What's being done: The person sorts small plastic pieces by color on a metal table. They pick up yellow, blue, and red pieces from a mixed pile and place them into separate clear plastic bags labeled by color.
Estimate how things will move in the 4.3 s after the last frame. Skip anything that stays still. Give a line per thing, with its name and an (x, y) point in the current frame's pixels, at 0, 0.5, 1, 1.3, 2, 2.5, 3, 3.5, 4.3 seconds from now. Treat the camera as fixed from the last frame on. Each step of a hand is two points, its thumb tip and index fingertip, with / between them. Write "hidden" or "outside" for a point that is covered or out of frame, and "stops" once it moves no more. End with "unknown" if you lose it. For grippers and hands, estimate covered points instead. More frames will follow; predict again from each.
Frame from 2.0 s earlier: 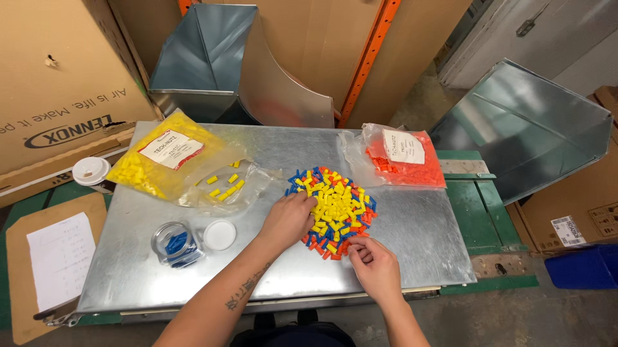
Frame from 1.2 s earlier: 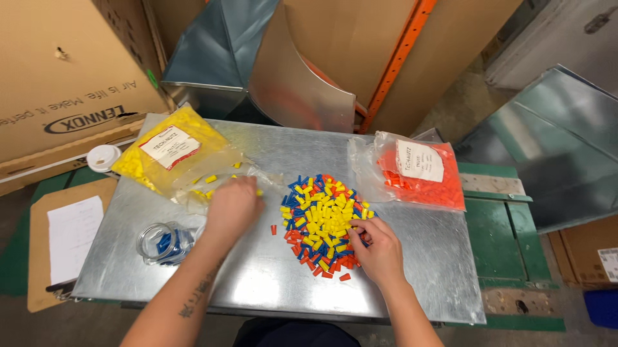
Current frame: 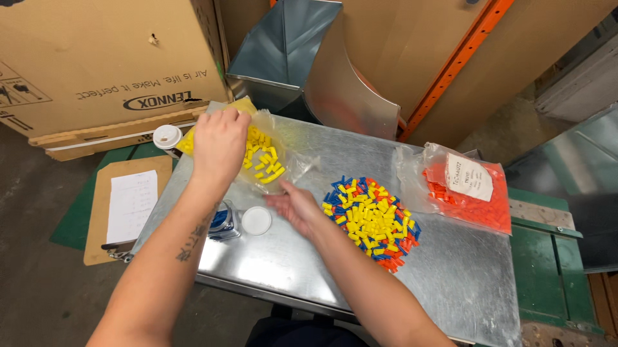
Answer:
handful of yellow wire nuts: hidden hidden hidden hidden (354, 216) (271, 154) hidden hidden hidden
left hand: (240, 122)/(240, 129) (234, 114)/(231, 107) (322, 194)/(324, 187) (350, 218)/(348, 211) (356, 222)/(352, 214) (265, 170)/(264, 166) (262, 165)/(264, 168) (329, 234)/(330, 223) (326, 234)/(324, 231)
right hand: (280, 179)/(275, 190) (270, 158)/(266, 162) (440, 223)/(443, 212) (408, 248)/(409, 239) (392, 243)/(392, 237) (384, 242)/(383, 239) (384, 241)/(384, 238) (367, 223)/(367, 215) (351, 216)/(350, 212)

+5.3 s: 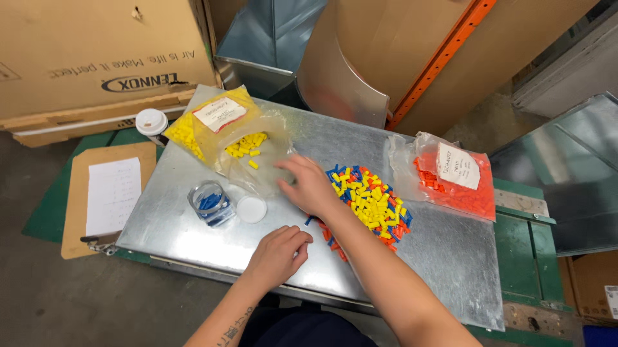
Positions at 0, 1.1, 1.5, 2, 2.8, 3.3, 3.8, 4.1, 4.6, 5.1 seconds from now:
yellow wire nut: hidden (321, 170) (268, 155) (262, 160) (262, 160) hidden hidden hidden hidden hidden
yellow wire nut: hidden hidden hidden hidden hidden (285, 155) (274, 158) (267, 160) (267, 160) hidden
yellow wire nut: hidden hidden hidden hidden hidden hidden hidden hidden (322, 193) (267, 153)
left hand: (303, 245)/(308, 244) (322, 175)/(315, 173) (264, 159)/(258, 153) (341, 196)/(343, 185) (349, 191)/(350, 185) (285, 163)/(277, 158) (279, 163)/(278, 157) (312, 190)/(314, 194) (320, 197)/(317, 194) (263, 159)/(257, 150)
right hand: (279, 181)/(274, 166) (390, 240)/(390, 232) (376, 229)/(375, 220) (373, 250)/(376, 239) (378, 252)/(379, 241) (378, 248)/(379, 239) (379, 245)/(380, 237) (383, 246)/(383, 236) (382, 249)/(382, 239) (379, 243)/(379, 232)

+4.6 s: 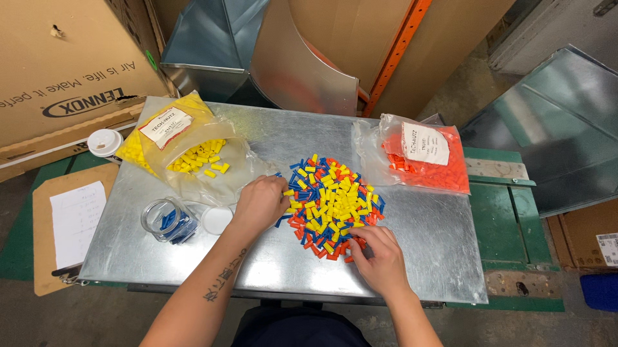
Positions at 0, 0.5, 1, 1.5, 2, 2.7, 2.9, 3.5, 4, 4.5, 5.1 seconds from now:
yellow wire nut: (288, 193) (226, 159) hidden hidden hidden hidden hidden hidden hidden hidden hidden
yellow wire nut: hidden hidden hidden (304, 173) (261, 174) hidden hidden hidden hidden hidden hidden
yellow wire nut: hidden hidden hidden hidden hidden hidden hidden (291, 200) (233, 170) hidden hidden
left hand: (285, 197)/(282, 194) (222, 166)/(214, 158) (263, 160)/(255, 158) (294, 178)/(304, 166) (266, 178)/(262, 175) (262, 178)/(264, 172) (284, 203)/(284, 197) (286, 203)/(288, 196) (231, 178)/(225, 169) (244, 180)/(239, 165) (274, 213)/(272, 202)
right hand: (352, 243)/(351, 232) (348, 237)/(347, 226) (356, 233)/(356, 222) (362, 238)/(364, 226) (359, 232)/(358, 222) (363, 230)/(360, 222) (365, 230)/(362, 223) (361, 231)/(362, 211) (363, 228)/(362, 210) (375, 230)/(372, 227) (373, 244)/(373, 237)

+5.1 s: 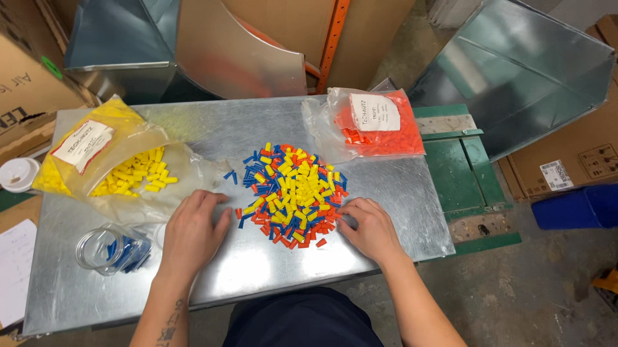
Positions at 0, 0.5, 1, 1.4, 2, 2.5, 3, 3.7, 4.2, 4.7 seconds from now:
red wire nut: (338, 216) (356, 138) hidden hidden hidden hidden hidden hidden hidden hidden
red wire nut: hidden hidden hidden (344, 191) (359, 149) hidden hidden hidden hidden hidden
blue plastic anchor: hidden hidden hidden hidden hidden hidden hidden hidden (257, 208) (91, 231)
left hand: (229, 212)/(224, 201) (242, 221)/(239, 212) (239, 223)/(236, 214) (254, 220)/(249, 211) (247, 225)/(242, 215) (239, 225)/(235, 217) (258, 223)/(257, 214) (257, 216)/(259, 208) (254, 216)/(251, 211) (89, 246)/(79, 244)
right hand: (339, 221)/(338, 214) (356, 140)/(358, 135) (357, 160)/(355, 155) (344, 197)/(350, 192) (360, 152)/(362, 148) (358, 150)/(360, 146) (352, 207)/(350, 199) (340, 205)/(337, 203) (338, 206)/(335, 205) (321, 204)/(318, 203)

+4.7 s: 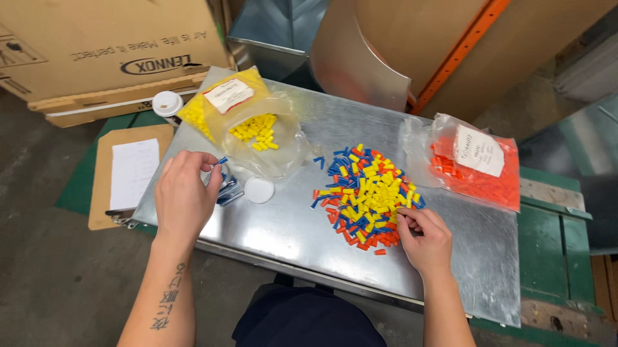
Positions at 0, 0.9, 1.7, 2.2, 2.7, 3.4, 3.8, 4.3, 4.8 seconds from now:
blue plastic anchor: hidden hidden hidden hidden (326, 193) (215, 169) hidden hidden hidden
left hand: (216, 171)/(212, 166) (312, 206)/(307, 203) (212, 176)/(206, 172) (305, 195)/(304, 186) (321, 199)/(319, 194) (209, 181)/(207, 172) (230, 185)/(228, 179) (315, 189)/(314, 180) (327, 164)/(319, 160)
right hand: (400, 216)/(399, 213) (414, 228)/(411, 225) (389, 210)/(388, 206) (409, 218)/(406, 215) (431, 239)/(429, 236) (391, 210)/(388, 207) (381, 205)/(378, 202) (421, 232)/(419, 229) (441, 246)/(439, 243)

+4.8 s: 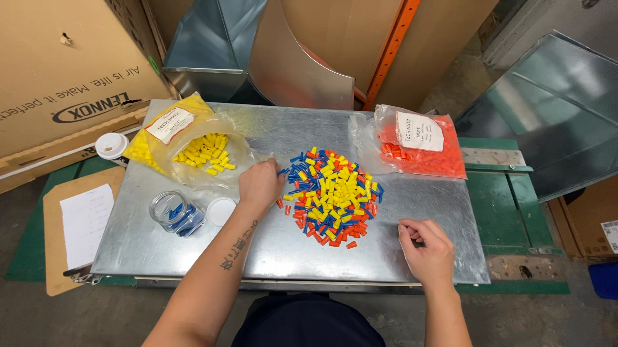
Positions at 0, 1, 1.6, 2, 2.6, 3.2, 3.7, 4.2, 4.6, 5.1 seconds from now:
blue plastic anchor: (283, 172) (195, 193) hidden hidden hidden hidden hidden hidden hidden hidden
blue plastic anchor: hidden hidden hidden hidden (293, 176) (273, 177) (156, 203) hidden hidden hidden
left hand: (284, 175)/(276, 172) (195, 201)/(191, 203) (161, 203)/(155, 206) (266, 194)/(266, 185) (288, 182)/(289, 176) (269, 183)/(267, 178) (159, 210)/(154, 203) (164, 207)/(155, 200) (264, 201)/(260, 194) (271, 200)/(266, 198)
right hand: (402, 228)/(400, 225) (368, 216)/(366, 212) (353, 210)/(352, 204) (372, 213)/(368, 210) (401, 227)/(400, 224) (376, 212)/(373, 210) (359, 210)/(357, 207) (352, 206)/(350, 204) (367, 210)/(364, 207) (390, 223)/(387, 222)

